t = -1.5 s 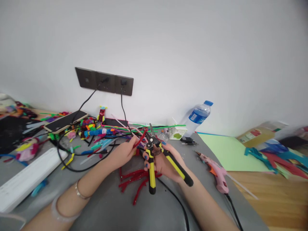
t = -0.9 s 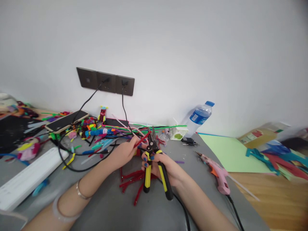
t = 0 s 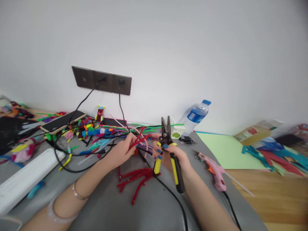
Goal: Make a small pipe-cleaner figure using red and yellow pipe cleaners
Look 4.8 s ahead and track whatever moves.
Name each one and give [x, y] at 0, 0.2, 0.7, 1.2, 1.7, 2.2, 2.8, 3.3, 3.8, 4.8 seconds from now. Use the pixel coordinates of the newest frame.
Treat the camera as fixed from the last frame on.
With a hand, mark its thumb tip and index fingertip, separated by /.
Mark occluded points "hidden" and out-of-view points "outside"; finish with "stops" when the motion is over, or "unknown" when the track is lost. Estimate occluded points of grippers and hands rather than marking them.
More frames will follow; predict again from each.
yellow and black wire cutters: [167, 146] [175, 144] [173, 148] stops
short red pipe cleaner: [137, 140] [142, 152] [147, 165] hidden hidden hidden hidden hidden hidden hidden
bunch of red pipe cleaner pieces: [137, 177] [137, 177] [137, 177] [146, 166] [140, 148] [141, 153] [143, 154] [141, 155] [141, 157] [143, 158]
left hand: [135, 146]/[135, 145] [140, 157]/[142, 154] [142, 163]/[141, 164] [137, 170]/[145, 164] [135, 149]/[141, 145] [139, 154]/[143, 151] [139, 153]/[143, 152] [139, 154]/[143, 152] [139, 156]/[143, 154] [139, 152]/[142, 150]
right hand: [163, 146]/[155, 136] [167, 141]/[169, 129] [165, 147]/[166, 139] [165, 143]/[164, 138] [165, 139]/[162, 134] [156, 148]/[145, 142] [156, 147]/[144, 145] [154, 146]/[144, 143] [155, 144]/[146, 143] [156, 145]/[153, 145]

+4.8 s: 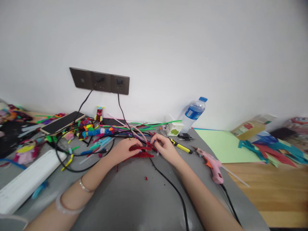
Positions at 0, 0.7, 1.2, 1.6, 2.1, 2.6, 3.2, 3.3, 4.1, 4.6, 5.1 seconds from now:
left hand: [139, 150]/[142, 148] [139, 147]/[142, 147] [143, 148]/[145, 147] [143, 149]/[145, 150] [141, 149]/[143, 152] [141, 148]/[143, 151] [141, 147]/[142, 150] [140, 145]/[140, 147] [147, 151]/[147, 150] [147, 154]/[144, 155] [146, 156]/[146, 156]
right hand: [156, 143]/[152, 143] [155, 140]/[156, 141] [148, 147]/[151, 148] [147, 149]/[150, 151] [147, 151]/[150, 152] [147, 150]/[149, 152] [146, 150]/[149, 152] [146, 150]/[149, 152] [146, 149]/[144, 159] [147, 152]/[145, 166] [147, 153]/[145, 168]

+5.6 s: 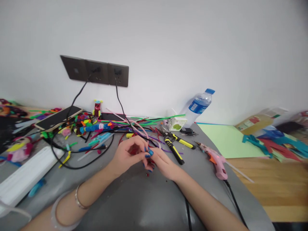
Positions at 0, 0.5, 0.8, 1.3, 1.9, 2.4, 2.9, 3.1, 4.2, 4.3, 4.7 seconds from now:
small black pipe cleaner piece: [148, 153] [146, 145] [145, 144] [145, 144] [141, 141] [139, 138] hidden hidden [142, 145] [142, 145] hidden
short red pipe cleaner: hidden hidden hidden hidden hidden hidden [139, 141] [143, 138] [154, 132] [154, 129] [145, 137]
left hand: [149, 153]/[144, 153] [143, 144]/[146, 145] [141, 142]/[144, 144] [142, 143]/[144, 145] [140, 135]/[137, 139] [137, 133]/[137, 135] [123, 123]/[127, 126] [131, 129]/[136, 130] [138, 145]/[142, 141] [136, 140]/[140, 138] [138, 134]/[139, 132]
right hand: [147, 150]/[147, 166] [146, 144]/[149, 156] [146, 144]/[149, 154] [145, 144]/[149, 156] [147, 145]/[149, 150] [144, 151]/[140, 148] [152, 137]/[149, 138] [154, 133]/[154, 134] [167, 125]/[167, 128] [167, 125]/[167, 126] [153, 135]/[153, 134]

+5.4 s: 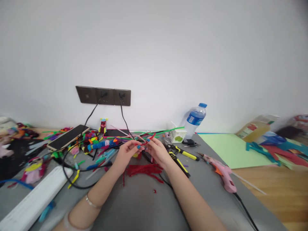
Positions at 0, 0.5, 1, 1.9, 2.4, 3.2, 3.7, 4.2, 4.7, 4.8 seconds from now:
left hand: [139, 146]/[139, 145] [140, 145]/[140, 143] [144, 149]/[140, 154] [141, 150]/[140, 146] [141, 150]/[139, 150] [140, 149]/[140, 147] [137, 142]/[135, 144] [139, 144]/[136, 148] [142, 148]/[138, 152] [142, 150]/[138, 153]
right hand: [147, 140]/[147, 141] [146, 142]/[144, 139] [145, 148]/[143, 145] [146, 141]/[144, 143] [146, 142]/[143, 144] [146, 142]/[145, 142] [146, 143]/[142, 142] [143, 146]/[142, 143] stops

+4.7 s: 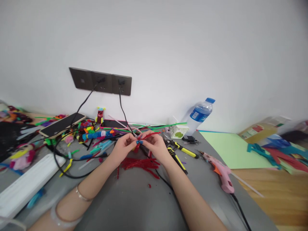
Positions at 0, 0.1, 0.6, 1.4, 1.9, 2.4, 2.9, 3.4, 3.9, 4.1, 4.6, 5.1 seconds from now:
left hand: [139, 141]/[135, 144] [140, 143]/[136, 146] [138, 142]/[136, 143] [136, 140]/[136, 138] [136, 140]/[134, 141] [136, 143]/[133, 145] [140, 143]/[139, 139] [138, 143]/[137, 143] [138, 143]/[137, 145] [138, 143]/[137, 144] [137, 143]/[137, 145] [136, 138]/[136, 142]

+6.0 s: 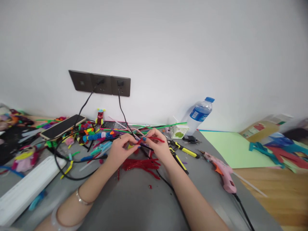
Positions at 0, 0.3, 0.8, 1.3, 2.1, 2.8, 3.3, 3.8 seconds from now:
short red pipe cleaner: [149, 138] [149, 137] [149, 137] [149, 138] [143, 144] [142, 143] [141, 142] [143, 138]
left hand: [138, 145]/[136, 144] [137, 144]/[135, 147] [133, 139]/[134, 142] [137, 139]/[137, 138] [135, 139]/[134, 138] [133, 136]/[130, 135] [133, 137]/[131, 136] [142, 148]/[134, 145]
right hand: [143, 138]/[148, 138] [143, 137]/[148, 137] [142, 137]/[148, 137] [143, 137]/[145, 137] [140, 144]/[137, 147] [139, 145]/[138, 146] [139, 143]/[141, 142] [141, 144]/[143, 143]

